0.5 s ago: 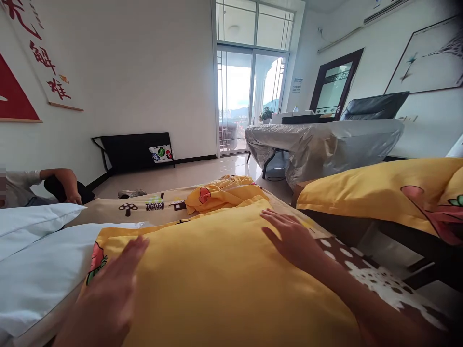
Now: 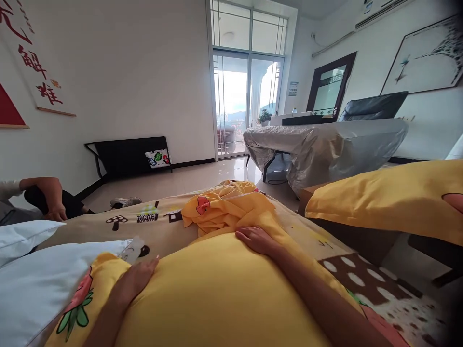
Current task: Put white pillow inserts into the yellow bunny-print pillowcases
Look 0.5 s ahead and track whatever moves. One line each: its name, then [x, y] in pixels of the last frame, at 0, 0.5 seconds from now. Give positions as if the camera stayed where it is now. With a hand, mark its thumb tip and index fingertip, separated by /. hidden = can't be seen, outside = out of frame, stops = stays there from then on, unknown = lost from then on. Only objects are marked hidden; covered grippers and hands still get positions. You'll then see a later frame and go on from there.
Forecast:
right hand: [237, 233]/[235, 238] [271, 223]/[269, 215]

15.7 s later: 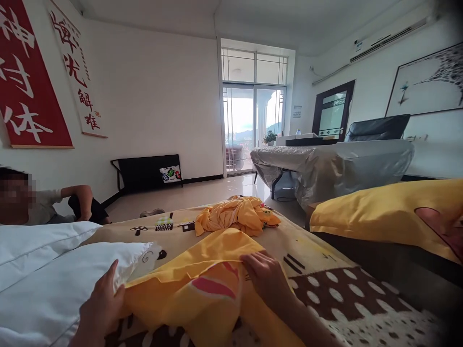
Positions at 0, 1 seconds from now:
empty yellow bunny-print pillowcase: [206, 284] [219, 282]
right hand: [246, 258]/[240, 266] [295, 242]/[283, 237]

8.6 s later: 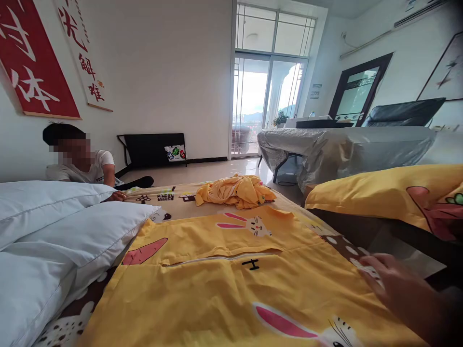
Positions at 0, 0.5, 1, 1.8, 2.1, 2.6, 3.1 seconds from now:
empty yellow bunny-print pillowcase: [224, 275] [223, 265] [220, 263] [223, 260] [224, 264] [228, 263] [231, 266]
right hand: [360, 268]/[356, 269] [219, 232]/[214, 227] [271, 211]/[272, 204] [265, 226]/[262, 219] [225, 247]/[221, 239] [218, 285]/[215, 287] [244, 275]/[233, 268]

